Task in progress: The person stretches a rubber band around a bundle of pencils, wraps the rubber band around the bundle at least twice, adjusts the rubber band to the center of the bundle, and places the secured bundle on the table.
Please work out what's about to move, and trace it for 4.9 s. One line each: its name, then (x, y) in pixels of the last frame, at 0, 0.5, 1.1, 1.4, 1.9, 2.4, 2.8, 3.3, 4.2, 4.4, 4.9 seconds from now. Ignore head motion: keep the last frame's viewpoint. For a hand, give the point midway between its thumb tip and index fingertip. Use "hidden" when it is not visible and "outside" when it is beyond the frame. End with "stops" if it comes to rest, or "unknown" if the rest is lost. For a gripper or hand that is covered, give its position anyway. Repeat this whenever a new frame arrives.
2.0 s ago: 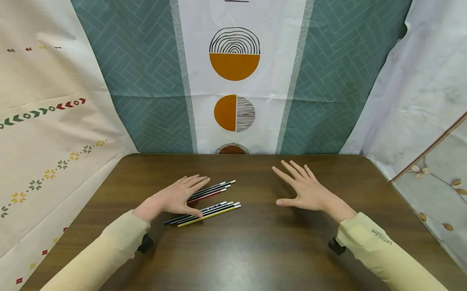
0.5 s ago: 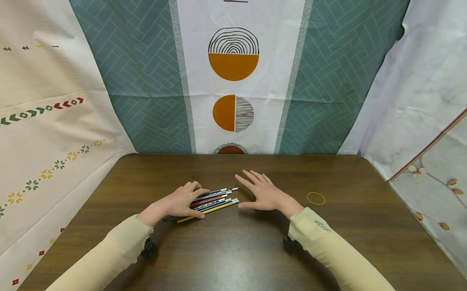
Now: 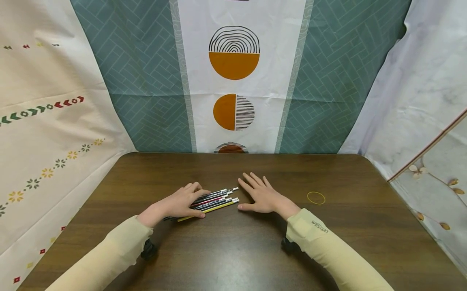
left hand: (206, 204) (207, 205) (206, 204) (206, 204) (180, 199) (174, 208) (177, 205) (169, 205) (177, 202) (174, 200) (175, 194)

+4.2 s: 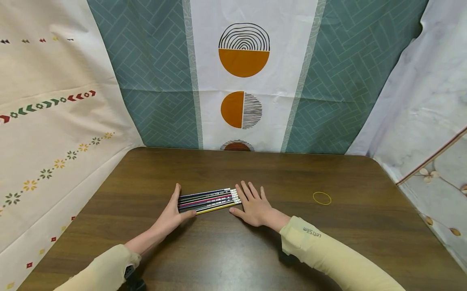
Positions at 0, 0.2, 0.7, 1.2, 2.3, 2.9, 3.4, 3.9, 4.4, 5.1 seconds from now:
left hand: (184, 197) (181, 196) (182, 190) (182, 194) (180, 189) (184, 191) (192, 198) (194, 200) (196, 202) (197, 205)

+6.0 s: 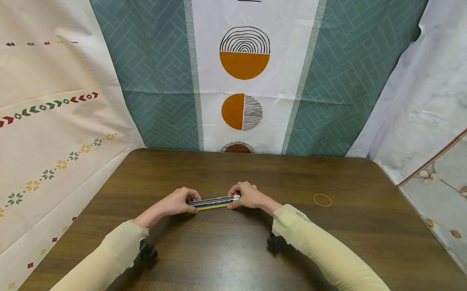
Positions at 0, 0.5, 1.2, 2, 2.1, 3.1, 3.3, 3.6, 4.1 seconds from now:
bundle of pencils: (212, 203) (212, 201) (214, 200) (214, 200) (214, 200) (220, 198) (222, 196) (225, 195) (228, 196)
left hand: (197, 208) (196, 209) (197, 210) (202, 210) (202, 210) (221, 208) (225, 206) (230, 203) (231, 205)
right hand: (225, 204) (227, 205) (228, 204) (224, 200) (223, 200) (232, 198) (233, 198) (235, 196) (238, 193)

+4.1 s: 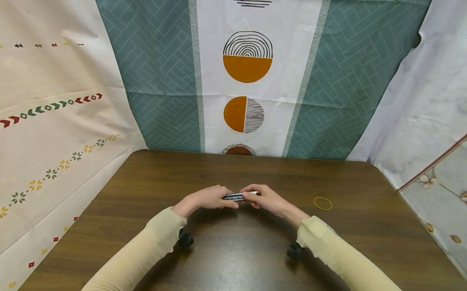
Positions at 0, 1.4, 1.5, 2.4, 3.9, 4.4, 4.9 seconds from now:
bundle of pencils: (229, 197) (231, 194) (231, 194) (235, 193) (243, 194) stops
left hand: (232, 207) (237, 202) (237, 202) (242, 201) (251, 200) (246, 200) (245, 200)
right hand: (240, 194) (252, 197) (252, 198) (258, 195) (269, 197) (302, 195) (316, 205)

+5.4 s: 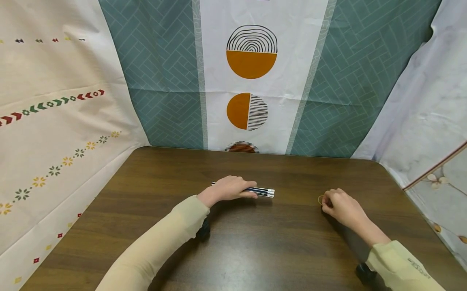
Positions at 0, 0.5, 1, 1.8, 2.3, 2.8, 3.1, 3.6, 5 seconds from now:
bundle of pencils: (244, 189) (246, 189) (246, 191) (249, 193) (251, 193) (252, 194) (251, 194) (252, 194) (251, 189)
yellow rubber band: (321, 200) (306, 214) (306, 226) (283, 196) (273, 195) (272, 196) (271, 196) (271, 197) (271, 193)
left hand: (250, 196) (253, 196) (253, 198) (256, 200) (258, 200) (259, 201) (258, 203) (260, 203) (263, 195)
right hand: (323, 207) (307, 217) (303, 227) (276, 197) (268, 197) (268, 198) (268, 199) (268, 198) (265, 197)

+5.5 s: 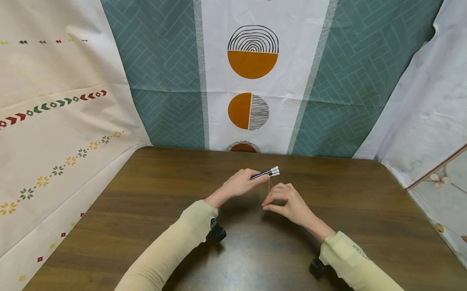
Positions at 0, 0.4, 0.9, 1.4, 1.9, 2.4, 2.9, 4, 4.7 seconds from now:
bundle of pencils: (250, 179) (252, 175) (248, 181) (250, 171) (246, 181) (243, 184) (247, 200) (246, 195) (247, 196)
yellow rubber band: (269, 188) (271, 181) (262, 190) (269, 176) (264, 179) (264, 183) (267, 195) (270, 182) (271, 187)
left hand: (264, 181) (262, 177) (258, 176) (259, 171) (256, 184) (252, 190) (257, 210) (254, 195) (255, 193)
right hand: (261, 208) (262, 195) (252, 207) (267, 178) (267, 176) (264, 179) (260, 179) (273, 169) (264, 182)

